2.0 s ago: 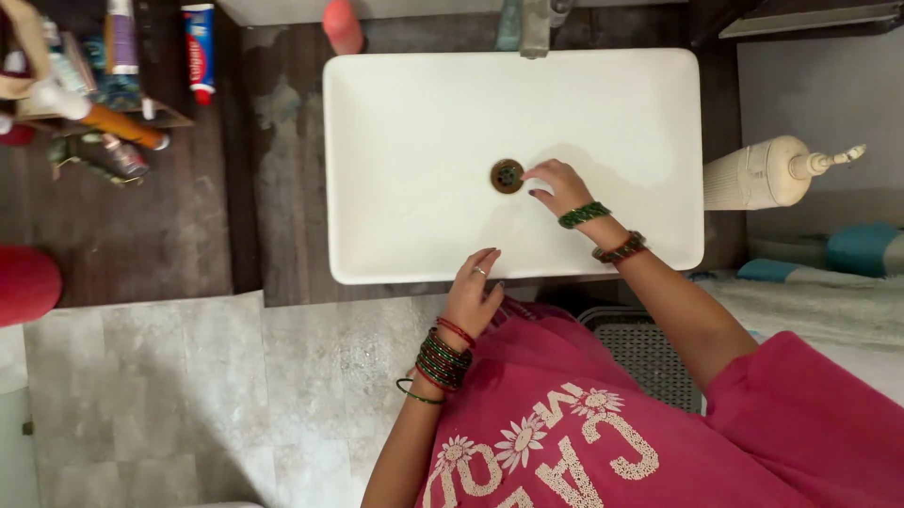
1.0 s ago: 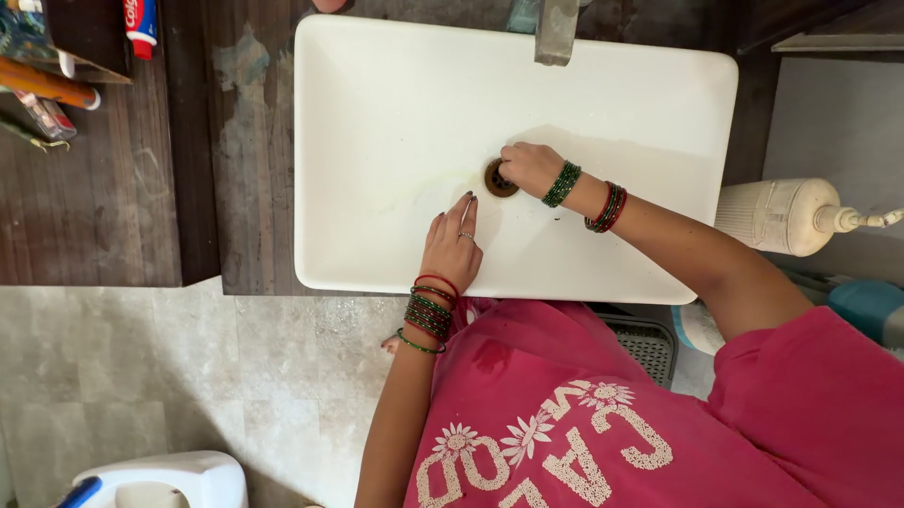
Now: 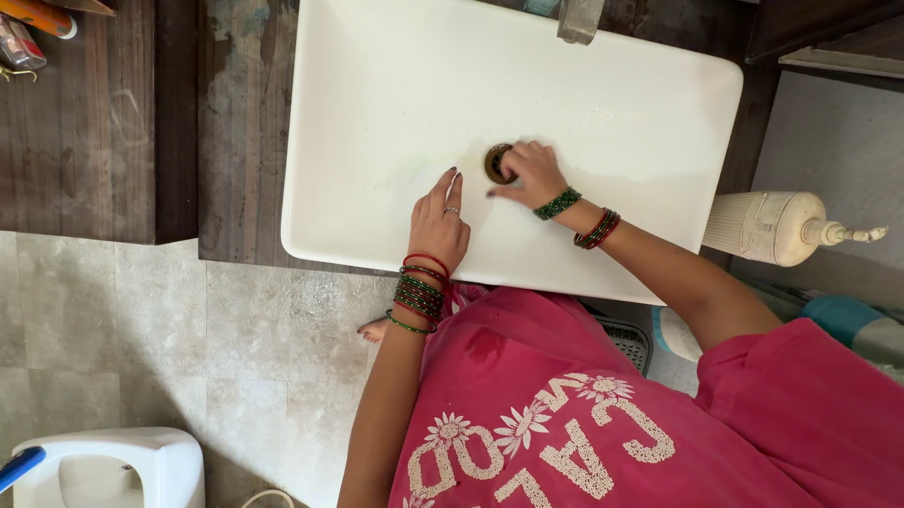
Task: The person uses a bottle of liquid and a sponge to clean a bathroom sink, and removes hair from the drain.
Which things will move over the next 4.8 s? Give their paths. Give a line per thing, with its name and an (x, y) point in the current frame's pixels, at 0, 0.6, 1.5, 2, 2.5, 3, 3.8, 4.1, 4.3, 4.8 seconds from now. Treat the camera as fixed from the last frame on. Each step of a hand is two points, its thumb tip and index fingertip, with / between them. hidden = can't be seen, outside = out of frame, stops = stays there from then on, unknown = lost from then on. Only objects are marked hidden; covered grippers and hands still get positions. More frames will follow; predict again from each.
small clump of dark hair: (504, 171) (504, 169) (506, 177) (507, 176) (510, 162) (506, 175) (518, 153) (515, 186) (526, 178) hidden
left hand: (454, 221)/(457, 177) (453, 221)/(456, 178) (454, 219)/(456, 180) (455, 221)/(456, 181) (455, 221)/(455, 182) (455, 221)/(456, 181) (454, 220)/(454, 181) (456, 221)/(459, 184) (458, 220)/(458, 181) (361, 165)/(309, 118)
right hand: (492, 203)/(510, 181) (501, 193)/(508, 169) (505, 183)/(507, 176) (507, 179)/(509, 172) (509, 163)/(513, 160) (506, 179)/(509, 169) (518, 152)/(522, 150) (522, 184)/(521, 180) (533, 185)/(529, 177) (484, 223)/(484, 213)

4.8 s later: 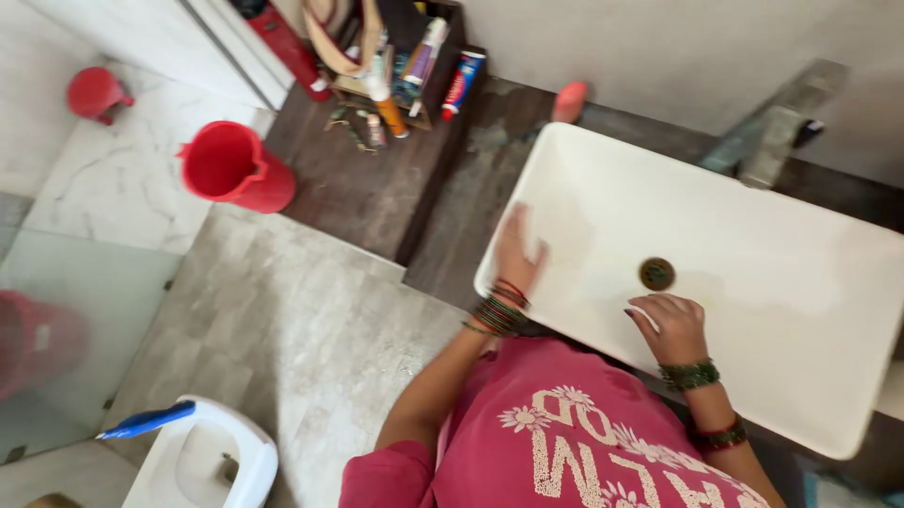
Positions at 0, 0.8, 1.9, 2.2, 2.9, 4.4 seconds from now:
red plastic mug: (233, 167) (455, 195) (472, 164) (459, 168) stops
green scouring sponge: hidden (448, 200) (605, 171) (703, 294) (731, 302) (698, 215)
metal faucet handle: (809, 89) (809, 89) (809, 89) (809, 89) (809, 89) (781, 94)
left hand: (546, 241)/(523, 203) (438, 252)/(450, 241) (465, 205)/(473, 205) (464, 197)/(472, 196) (723, 397)/(727, 372) (754, 115)/(786, 84)
right hand: (633, 312)/(634, 304) (529, 247)/(500, 232) (610, 185)/(636, 180) (711, 300)/(730, 302) (755, 278)/(789, 266) (707, 218)/(703, 211)

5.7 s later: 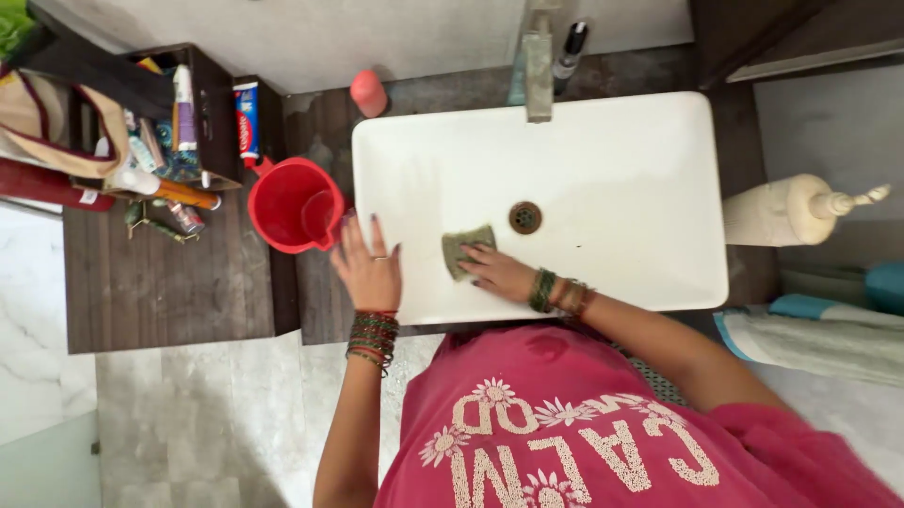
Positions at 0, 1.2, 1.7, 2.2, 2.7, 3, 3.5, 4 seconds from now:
green scouring sponge: (468, 251) (482, 225) (472, 239) (407, 212) (413, 168) (477, 236) (472, 261) (419, 296)
left hand: (399, 244)/(371, 214) (367, 266)/(335, 251) (373, 268)/(341, 251) (372, 268)/(342, 251) (373, 266)/(344, 250) (369, 267)/(341, 249) (350, 276)/(331, 261) (345, 280)/(335, 260)
right hand: (475, 272)/(460, 248) (497, 238)/(478, 233) (487, 247)/(479, 248) (428, 237)/(407, 211) (432, 186)/(407, 168) (499, 248)/(472, 242) (493, 296)/(469, 268) (442, 327)/(419, 302)

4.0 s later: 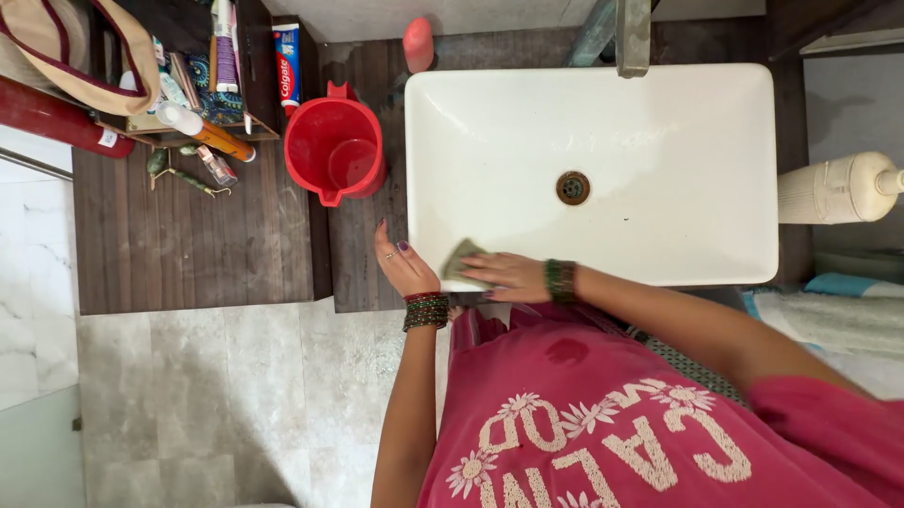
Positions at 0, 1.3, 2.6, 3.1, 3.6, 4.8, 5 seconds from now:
green scouring sponge: (466, 264) (456, 204) (526, 214) (518, 213) (454, 179) (489, 85) (554, 94)
right hand: (486, 297)/(460, 271) (467, 249)/(452, 204) (547, 203)/(538, 192) (539, 227)/(523, 204) (465, 208)/(443, 189) (495, 82)/(493, 82) (565, 106)/(546, 80)

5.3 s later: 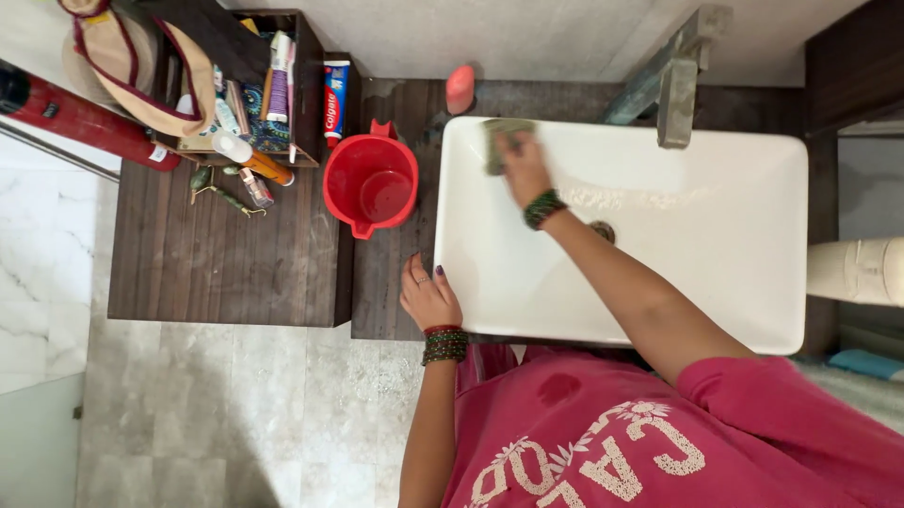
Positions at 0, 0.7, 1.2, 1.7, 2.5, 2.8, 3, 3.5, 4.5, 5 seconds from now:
green scouring sponge: (507, 144) (443, 285) (594, 298) (556, 313) (644, 245) (658, 288) (648, 239) (657, 255) (765, 325) (768, 293)
left hand: (438, 267)/(417, 252) (368, 278)/(386, 252) (401, 274)/(414, 252) (516, 294)/(509, 267) (539, 290)/(534, 262) (539, 290)/(536, 261) (541, 289)/(537, 261) (548, 292)/(543, 262) (546, 293)/(546, 260) (540, 293)/(537, 261)
right hand: (506, 163)/(501, 133) (456, 306)/(425, 288) (600, 318)/(581, 301) (548, 334)/(543, 318) (636, 263)/(634, 255) (655, 317)/(641, 306) (646, 265)/(638, 246) (665, 283)/(645, 262) (736, 343)/(735, 339) (748, 319)/(748, 303)

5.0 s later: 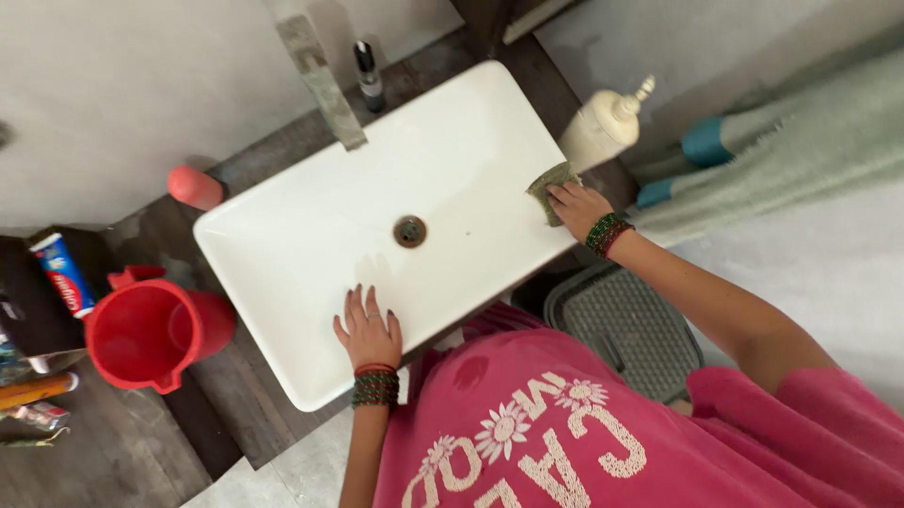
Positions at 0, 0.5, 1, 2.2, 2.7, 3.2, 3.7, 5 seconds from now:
green scouring sponge: (554, 190) (475, 95) (436, 117) (344, 279) (489, 168) (489, 176) stops
right hand: (560, 216)/(554, 203) (467, 96)/(463, 94) (449, 133)/(428, 120) (371, 298)/(345, 293) (500, 190)/(483, 176) (447, 218)/(443, 210) (477, 233)/(481, 228) (427, 276)/(414, 241)

